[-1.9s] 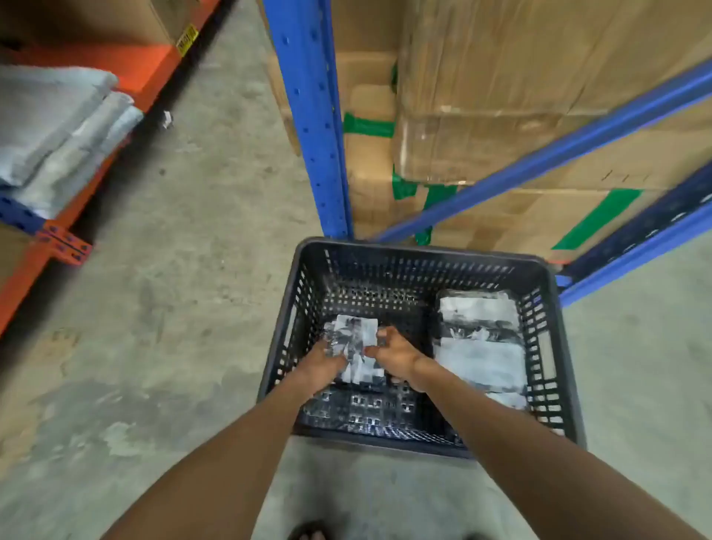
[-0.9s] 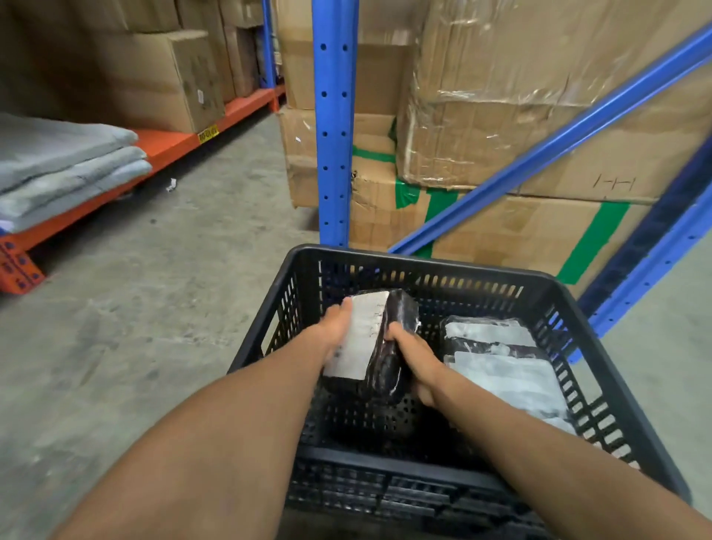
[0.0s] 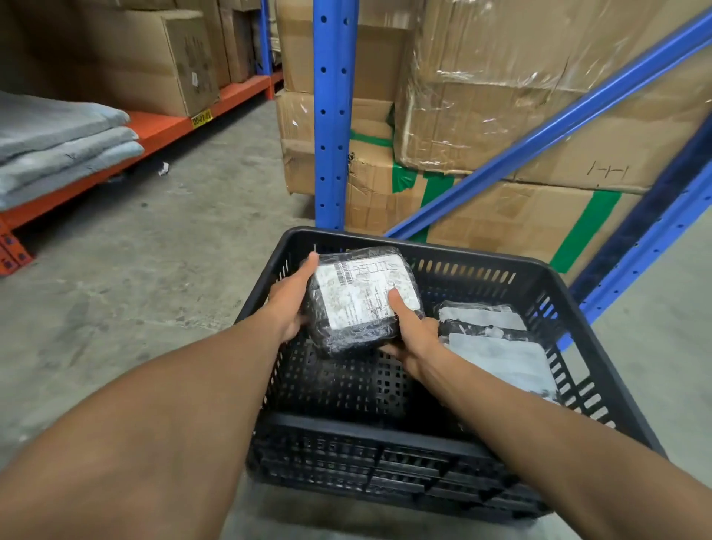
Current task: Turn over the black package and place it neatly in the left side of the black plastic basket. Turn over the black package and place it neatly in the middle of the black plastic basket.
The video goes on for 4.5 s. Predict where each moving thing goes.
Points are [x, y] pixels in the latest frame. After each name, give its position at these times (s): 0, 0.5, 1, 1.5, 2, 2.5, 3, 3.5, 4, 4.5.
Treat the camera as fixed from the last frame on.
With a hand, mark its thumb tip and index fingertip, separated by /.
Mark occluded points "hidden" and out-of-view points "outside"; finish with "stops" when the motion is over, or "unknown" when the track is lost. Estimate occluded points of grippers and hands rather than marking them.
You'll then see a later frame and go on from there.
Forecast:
black package with white label: [362, 298] [358, 323] [346, 346] [336, 347] [342, 386] stops
black package with barcode label: [501, 365] [501, 365] [501, 365] [501, 365] [501, 365] [481, 366] [382, 295] [362, 330] [364, 319] [341, 331]
left hand: [325, 254]/[329, 276] [360, 319]/[343, 304] [342, 309]/[319, 305] [320, 338]/[302, 322] [387, 343]/[389, 343] [448, 319]/[439, 302] [363, 266]/[367, 275] [347, 295]/[356, 299] [339, 306]/[321, 320] [310, 332]/[299, 334]
right hand: [386, 288]/[410, 315] [369, 340]/[411, 307] [363, 336]/[382, 344] [354, 375]/[363, 364] [427, 304]/[418, 305] [462, 332]/[462, 305] [399, 340]/[396, 299] [374, 310]/[374, 261] [382, 304]/[399, 319] [356, 345]/[365, 348]

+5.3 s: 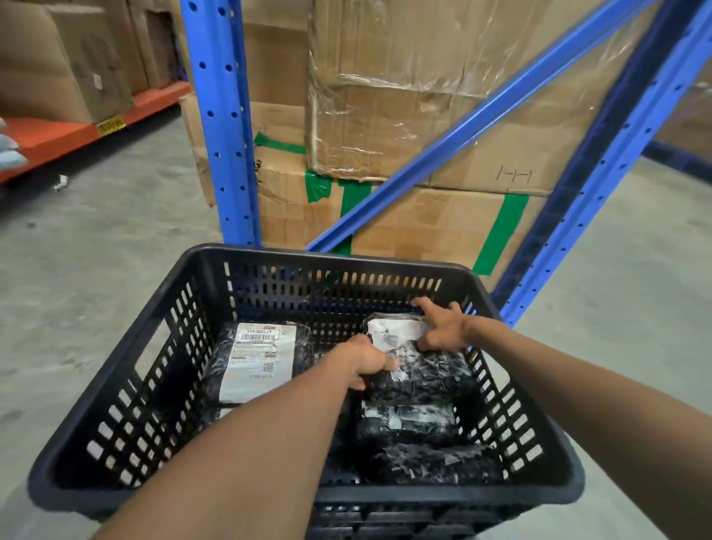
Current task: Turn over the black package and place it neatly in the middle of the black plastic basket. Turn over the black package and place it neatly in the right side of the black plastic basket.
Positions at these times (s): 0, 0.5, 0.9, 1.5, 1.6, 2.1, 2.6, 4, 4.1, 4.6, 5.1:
black package with barcode label: [414, 359] [397, 347] [262, 307] [247, 361] [259, 344] [255, 342] [263, 354] stops
black package with worn label: [406, 423] [406, 423] [406, 423] [406, 423] [406, 423] [406, 423] [406, 423] [399, 317] [393, 316] [333, 307] [323, 304]
black package with barcode label: hidden hidden hidden hidden hidden hidden hidden [404, 401] [404, 401] [404, 401] [402, 377]
left hand: [399, 355]/[364, 343] [353, 344]/[357, 301] [266, 253]/[289, 277] [272, 289]/[274, 283] [259, 273]/[257, 272] [242, 332]/[231, 327] [309, 303]/[312, 289] [372, 274]/[379, 318] [371, 259]/[376, 295] [300, 281]/[314, 273] [279, 274]/[295, 277]
right hand: [419, 345]/[415, 305] [402, 328]/[398, 295] [301, 338]/[291, 293] [300, 324]/[305, 316] [303, 314]/[314, 320] [283, 338]/[299, 350] [360, 336]/[367, 308] [386, 347]/[420, 306] [381, 353]/[404, 311] [393, 375]/[394, 351] [388, 426]/[352, 386]

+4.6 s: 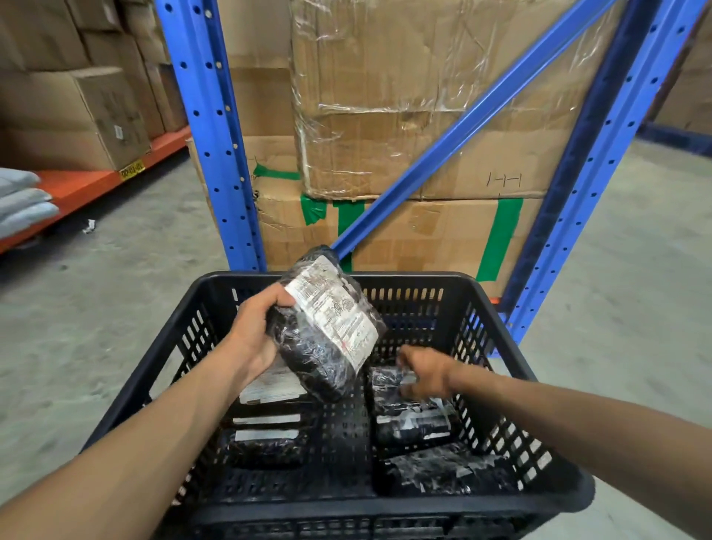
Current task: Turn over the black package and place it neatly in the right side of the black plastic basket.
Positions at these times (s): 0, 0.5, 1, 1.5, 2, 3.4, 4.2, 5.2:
black package with worn label: [325, 323] [321, 323] [329, 312] [337, 309] [353, 360] [375, 408] [381, 423] hidden
black package with barcode label: [409, 410] [410, 388] [408, 369] [434, 339] [492, 293] [433, 311] [407, 340] [374, 377]
left hand: [297, 301]/[311, 292] [278, 295]/[293, 297] [291, 290]/[302, 288] [297, 307]/[308, 302] [332, 313]/[329, 321] [370, 369]/[337, 353] [368, 309]/[377, 322] [365, 401]/[359, 392]
right hand: [401, 388]/[401, 364] [401, 441]/[364, 402] [398, 364]/[408, 333] [437, 312]/[453, 287] [532, 265]/[532, 253] [451, 293]/[454, 282] [450, 287]/[428, 322] [391, 376]/[393, 356]

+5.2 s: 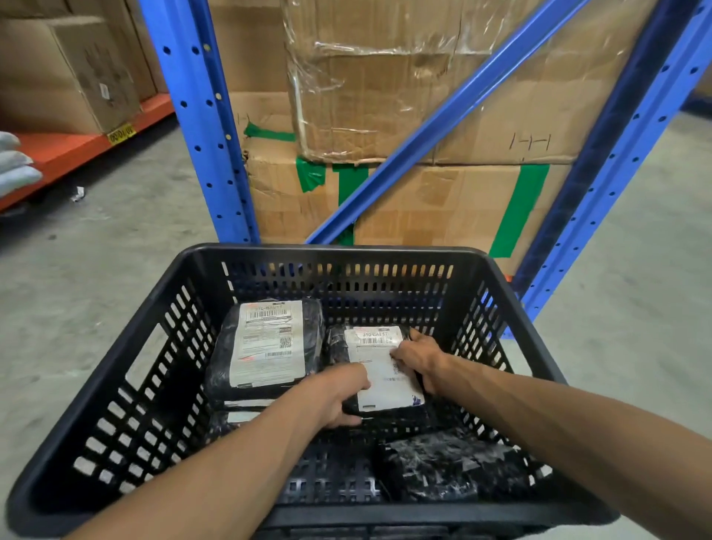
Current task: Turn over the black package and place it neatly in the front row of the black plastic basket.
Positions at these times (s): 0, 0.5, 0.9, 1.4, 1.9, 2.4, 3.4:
black package with barcode label: [376, 370] [399, 432] stops
black package with torn label: [451, 468] [451, 468] [435, 467] [433, 438] [422, 336] [391, 293] [377, 348]
left hand: [365, 385]/[359, 375] [364, 393]/[353, 364] [385, 479]/[420, 451] [383, 412]/[408, 390] [340, 265]/[338, 264] [369, 306]/[356, 302] [347, 367]/[315, 342]
right hand: [394, 359]/[396, 337] [429, 381]/[427, 359] [483, 480]/[447, 453] [448, 437]/[438, 420] [477, 314]/[451, 306] [455, 272]/[436, 276] [417, 335]/[398, 319]

